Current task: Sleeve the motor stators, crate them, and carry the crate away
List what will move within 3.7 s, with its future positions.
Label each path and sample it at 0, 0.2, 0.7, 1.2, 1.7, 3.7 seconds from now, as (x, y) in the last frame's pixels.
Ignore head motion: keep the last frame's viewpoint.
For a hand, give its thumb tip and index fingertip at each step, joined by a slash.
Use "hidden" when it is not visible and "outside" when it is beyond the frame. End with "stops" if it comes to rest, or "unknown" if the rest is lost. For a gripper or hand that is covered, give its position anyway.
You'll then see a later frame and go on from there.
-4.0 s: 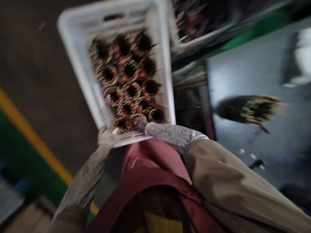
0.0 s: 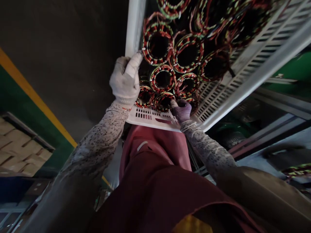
white plastic crate of stators: (194, 55) (194, 56) (192, 55) (185, 59) (193, 48) outside
left hand: (141, 62)/(139, 55) (140, 63)/(138, 53) (139, 64)/(138, 55) (145, 66)/(143, 57) (145, 65)/(142, 59) (137, 64)/(138, 66)
right hand: (170, 100)/(175, 104) (167, 102)/(172, 105) (176, 97)/(181, 102) (145, 98)/(149, 101) (166, 76)/(172, 81) (194, 52)/(203, 55)

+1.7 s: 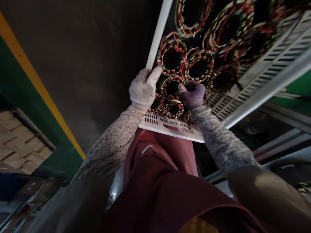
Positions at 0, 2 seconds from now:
white plastic crate of stators: (209, 65) (231, 29)
left hand: (162, 76)/(158, 70) (155, 74)/(154, 75)
right hand: (177, 85)/(182, 91) (206, 67)/(214, 70)

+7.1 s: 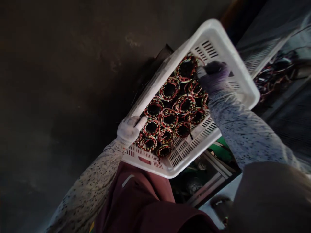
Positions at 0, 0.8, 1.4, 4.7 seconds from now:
white plastic crate of stators: hidden (179, 104) (179, 106) (176, 117)
wound stator with black-sleeved lead: hidden hidden (215, 218) (196, 65)
right hand: (197, 68)/(202, 71) (190, 65)/(196, 68) (217, 97)/(216, 102) (187, 142)/(188, 142)

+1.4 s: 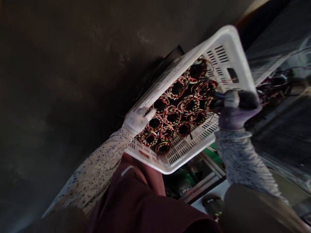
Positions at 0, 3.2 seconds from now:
white plastic crate of stators: (187, 104) (180, 116)
wound stator with black-sleeved lead: (214, 207) (209, 66)
left hand: (149, 115)/(155, 111) (191, 77)/(197, 66)
right hand: (228, 96)/(224, 103) (187, 142)/(187, 141)

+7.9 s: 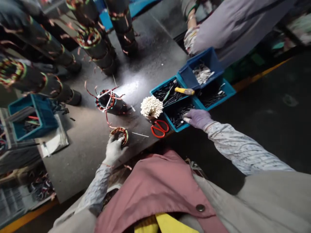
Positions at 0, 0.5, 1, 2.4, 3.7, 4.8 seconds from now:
wound stator with red leads: (119, 137) (124, 138) (125, 138) stops
left hand: (127, 147)/(125, 139) (134, 136)/(131, 129) (133, 140)/(131, 131) (136, 142)/(138, 135) stops
right hand: (183, 120)/(184, 121) (179, 118)/(182, 118) (182, 115)/(184, 115) (137, 137)/(137, 136) (162, 93)/(165, 91) (140, 137)/(141, 137)

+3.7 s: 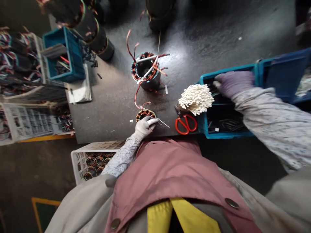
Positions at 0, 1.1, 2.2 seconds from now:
right hand: (213, 83)/(219, 81) (161, 123)/(161, 123) (158, 123)/(159, 126)

